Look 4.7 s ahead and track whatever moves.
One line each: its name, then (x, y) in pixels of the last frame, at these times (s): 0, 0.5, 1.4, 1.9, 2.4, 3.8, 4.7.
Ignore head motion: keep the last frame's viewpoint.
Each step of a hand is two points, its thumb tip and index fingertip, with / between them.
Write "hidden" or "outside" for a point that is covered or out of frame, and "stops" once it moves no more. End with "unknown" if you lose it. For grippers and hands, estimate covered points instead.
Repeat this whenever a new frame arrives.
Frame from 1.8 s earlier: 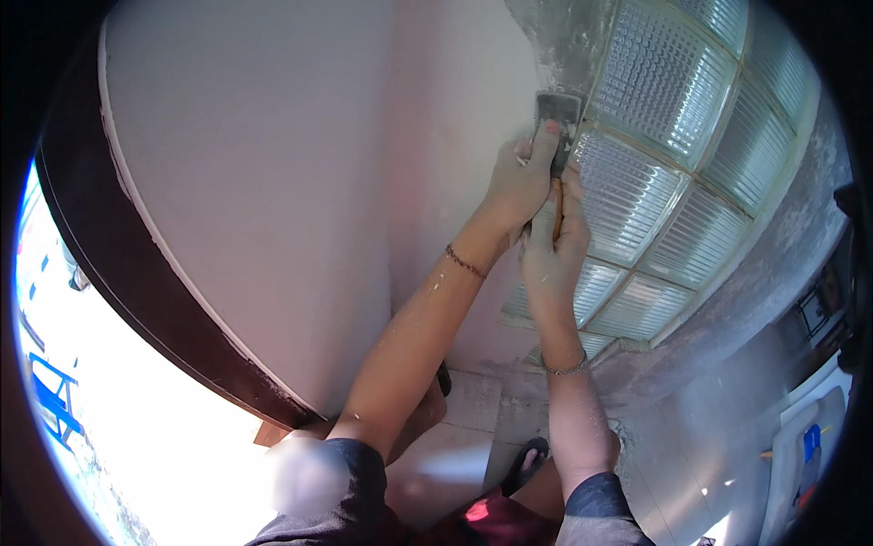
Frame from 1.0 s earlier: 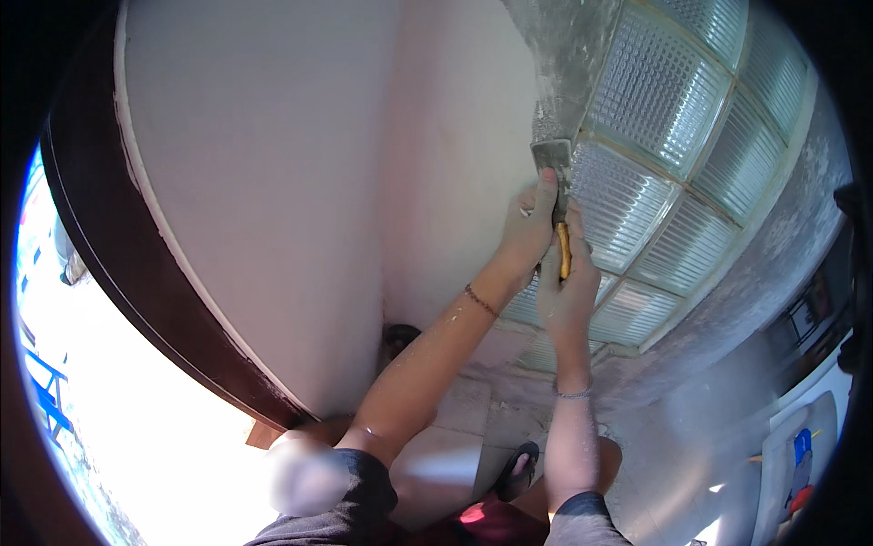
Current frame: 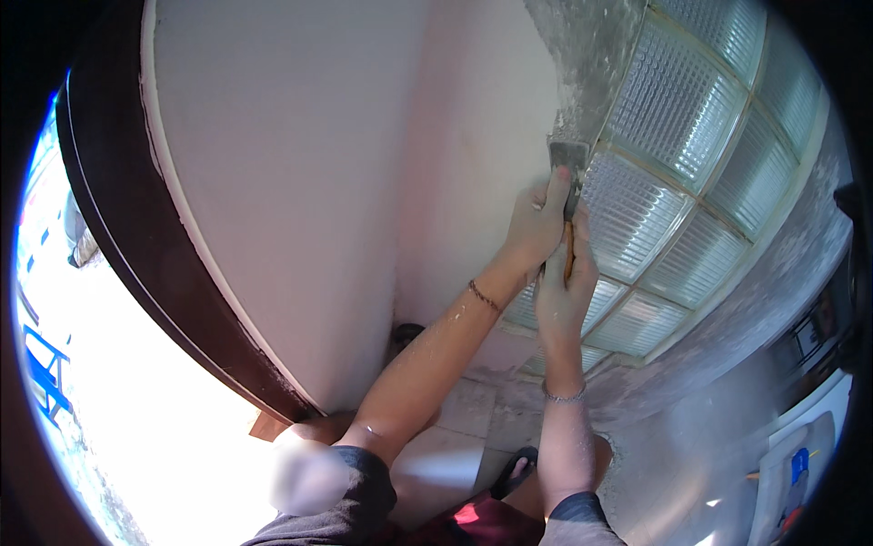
metal paint scraper with yellow and black handle: (570, 212) (571, 197) (575, 183) (580, 205) (573, 195) (568, 175) (569, 177)
left hand: (564, 164)/(581, 205) (566, 147)/(584, 191) (570, 124)/(590, 172) (572, 158)/(594, 204) (561, 148)/(582, 188) (568, 115)/(585, 159) (562, 129)/(580, 170)
right hand: (559, 238)/(571, 208) (557, 224)/(570, 195) (562, 201)/(572, 174) (572, 230)/(580, 204) (566, 225)/(582, 188) (559, 191)/(574, 160) (555, 210)/(567, 177)

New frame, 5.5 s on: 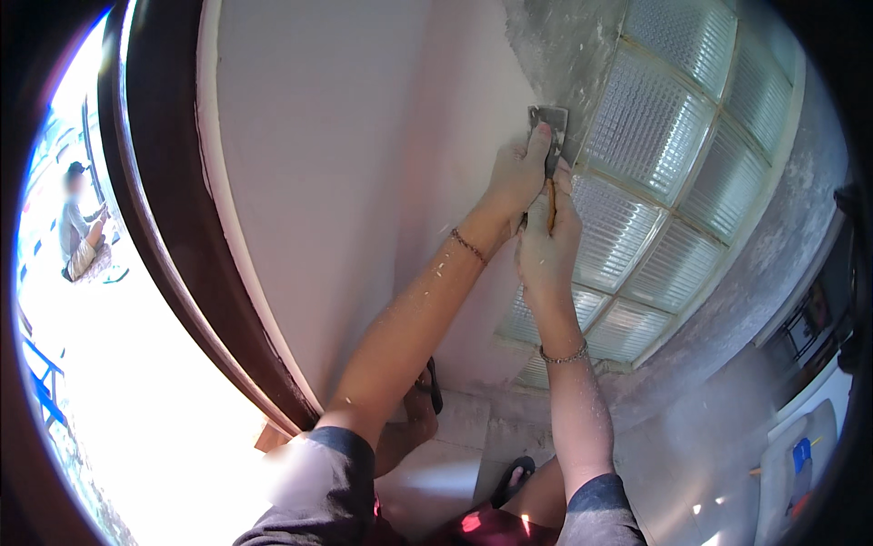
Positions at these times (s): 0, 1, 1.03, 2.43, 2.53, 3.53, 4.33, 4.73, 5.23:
metal paint scraper with yellow and black handle: (550, 172) (551, 199) (550, 204) (557, 213) (557, 216) (549, 197) (548, 176) (545, 181) (545, 170)
left hand: (546, 131)/(562, 168) (545, 148)/(564, 181) (543, 155)/(563, 188) (542, 168)/(571, 208) (541, 166)/(569, 208) (540, 152)/(560, 190) (538, 138)/(559, 177) (535, 130)/(558, 168) (537, 117)/(557, 154)
right hand: (536, 202)/(541, 181) (548, 214)/(555, 182) (548, 220)/(556, 189) (554, 241)/(565, 205) (552, 241)/(564, 205) (542, 223)/(550, 193) (536, 211)/(541, 184) (538, 199)/(542, 173) (537, 181)/(540, 161)

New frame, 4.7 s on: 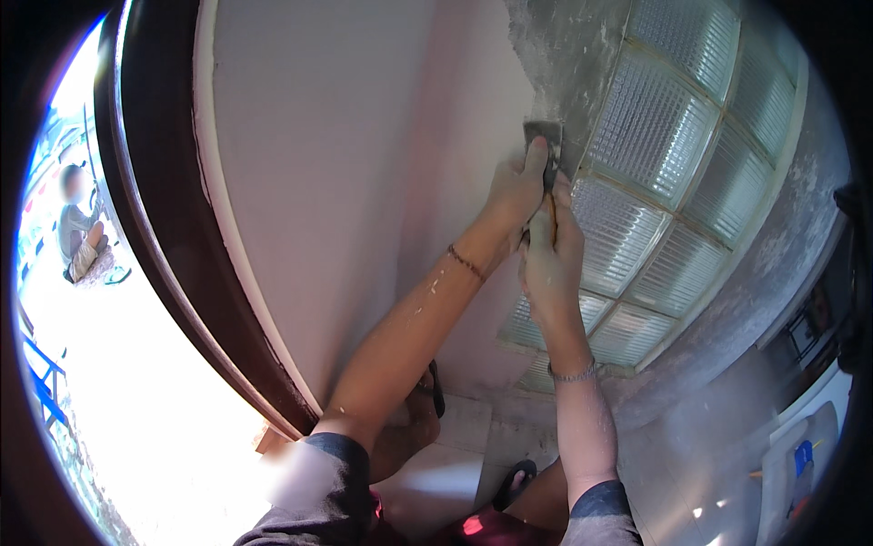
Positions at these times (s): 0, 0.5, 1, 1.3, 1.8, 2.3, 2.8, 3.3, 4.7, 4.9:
metal paint scraper with yellow and black handle: (548, 186) (548, 175) (544, 133) (567, 199) (581, 221) (575, 228) (584, 241) (581, 235) (572, 246) (575, 240)
left hand: (538, 134)/(561, 172) (540, 120)/(560, 158) (529, 93)/(566, 130) (548, 159)/(587, 196) (552, 190)/(594, 214) (552, 194)/(591, 223) (559, 207)/(596, 235) (559, 205)/(595, 238) (554, 201)/(585, 241) (556, 198)/(587, 240)
right hand: (541, 204)/(545, 178) (540, 186)/(543, 165) (546, 153)/(539, 131) (575, 213)/(562, 207) (591, 251)/(588, 227) (587, 258)/(583, 238) (590, 269)/(586, 253) (587, 269)/(583, 254) (570, 275)/(571, 259) (572, 273)/(571, 255)

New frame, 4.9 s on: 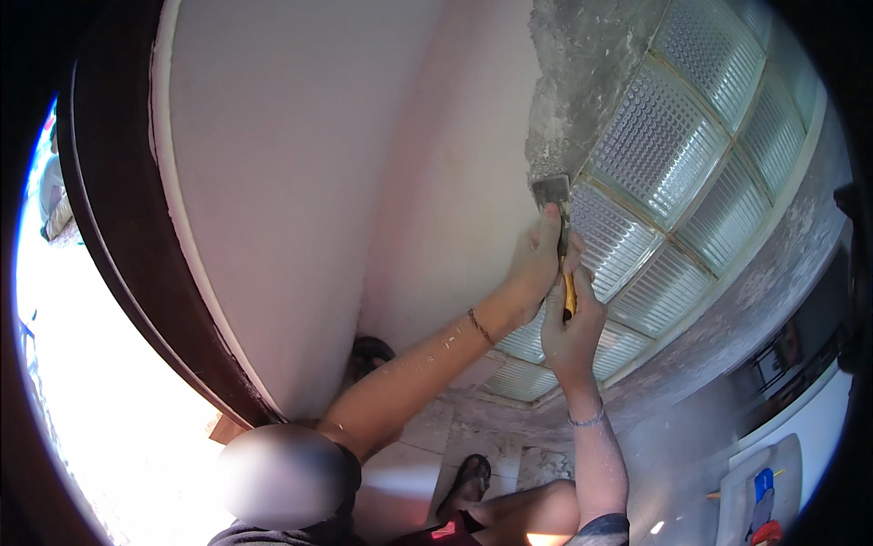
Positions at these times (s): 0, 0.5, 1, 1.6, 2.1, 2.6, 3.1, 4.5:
metal paint scraper with yellow and black handle: (563, 247) (553, 245) (552, 246) (547, 227) (548, 235) (547, 231) (541, 224) (531, 220)
left hand: (549, 200)/(576, 249) (542, 198)/(567, 247) (542, 197)/(565, 247) (536, 179)/(559, 229) (539, 191)/(562, 240) (535, 185)/(556, 234) (535, 174)/(553, 227) (531, 157)/(545, 209)
right hand: (557, 282)/(557, 263) (548, 279)/(550, 264) (545, 282)/(548, 262) (535, 267)/(541, 245) (541, 274)/(545, 254) (538, 265)/(544, 244) (530, 256)/(536, 237) (516, 242)/(515, 226)

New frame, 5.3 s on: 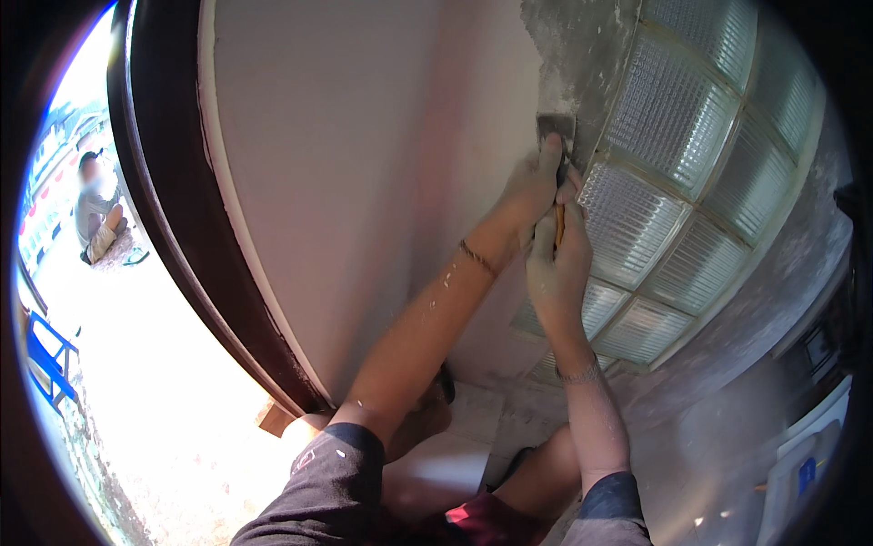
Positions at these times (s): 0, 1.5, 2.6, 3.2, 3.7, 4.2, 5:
metal paint scraper with yellow and black handle: (559, 187) (563, 169) (559, 144) (564, 133) (569, 135) (575, 139) (568, 119)
left hand: (552, 128)/(574, 177) (553, 115)/(579, 164) (549, 99)/(574, 143) (549, 82)/(575, 125) (553, 77)/(581, 119) (558, 79)/(584, 122) (546, 63)/(577, 102)
right hand: (545, 211)/(548, 189) (549, 203)/(553, 180) (541, 175)/(539, 165) (549, 160)/(544, 155) (553, 155)/(547, 148) (561, 159)/(553, 151) (560, 137)/(546, 145)

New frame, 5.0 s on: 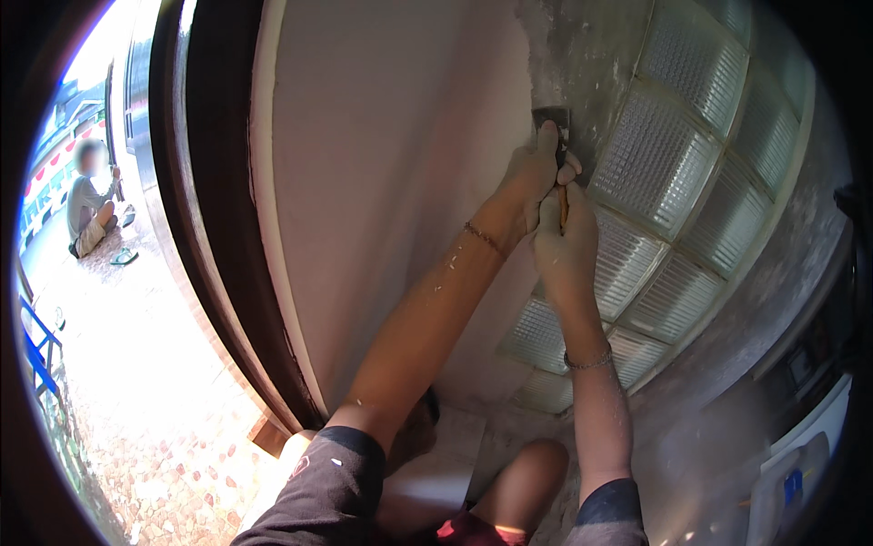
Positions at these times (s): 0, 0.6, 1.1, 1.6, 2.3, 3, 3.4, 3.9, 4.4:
metal paint scraper with yellow and black handle: (561, 168) (559, 142) (547, 120) (644, 307) (568, 303) (577, 277) (613, 230) (600, 231) (606, 236)
left hand: (544, 114)/(570, 151) (543, 97)/(569, 137) (526, 84)/(565, 111) (571, 269)/(568, 262) (516, 237)/(522, 201) (553, 296)/(579, 278) (573, 280)/(592, 229) (581, 278)/(595, 221) (583, 285)/(593, 227)
right hand: (553, 185)/(539, 191) (548, 170)/(540, 179) (552, 155)/(547, 145) (632, 330)/(647, 312) (563, 314)/(578, 295) (577, 301)/(589, 284) (621, 246)/(629, 235) stops

